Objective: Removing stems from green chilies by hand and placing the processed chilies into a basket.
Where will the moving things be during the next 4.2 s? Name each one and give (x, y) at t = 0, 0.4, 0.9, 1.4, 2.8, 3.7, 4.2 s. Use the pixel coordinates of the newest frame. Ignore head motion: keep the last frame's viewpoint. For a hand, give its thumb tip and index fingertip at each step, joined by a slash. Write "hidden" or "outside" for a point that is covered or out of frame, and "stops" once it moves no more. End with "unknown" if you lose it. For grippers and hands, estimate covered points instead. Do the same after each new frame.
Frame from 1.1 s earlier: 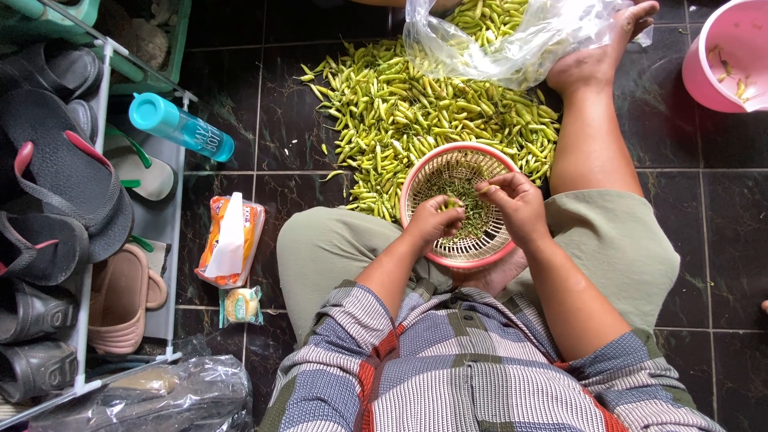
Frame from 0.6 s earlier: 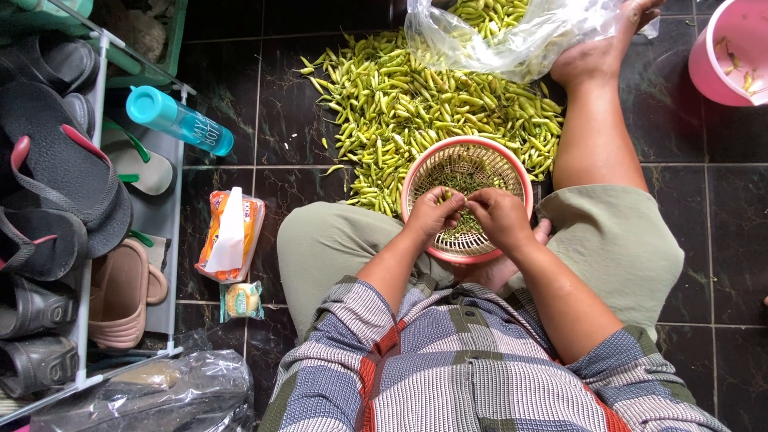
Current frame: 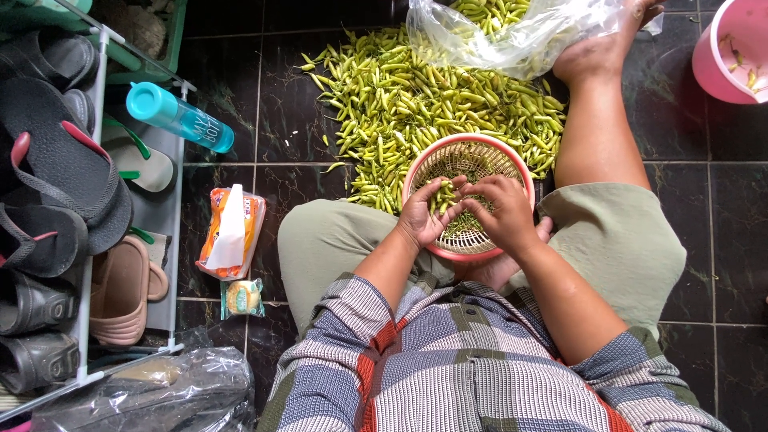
handful of green chilies: (442, 197) (447, 202) (452, 195) (441, 198) (440, 196) (452, 208) (454, 204)
left hand: (438, 180)/(445, 180) (444, 186)/(449, 185) (461, 190)/(464, 189) (438, 179)/(443, 176) (436, 182)/(442, 175) (454, 190)/(453, 191) (453, 191)/(464, 181)
right hand: (464, 204)/(466, 193) (456, 206)/(461, 203) (481, 195)/(476, 192) (466, 207)/(465, 202) (444, 226)/(449, 220) (481, 194)/(481, 190) (451, 216)/(456, 215)

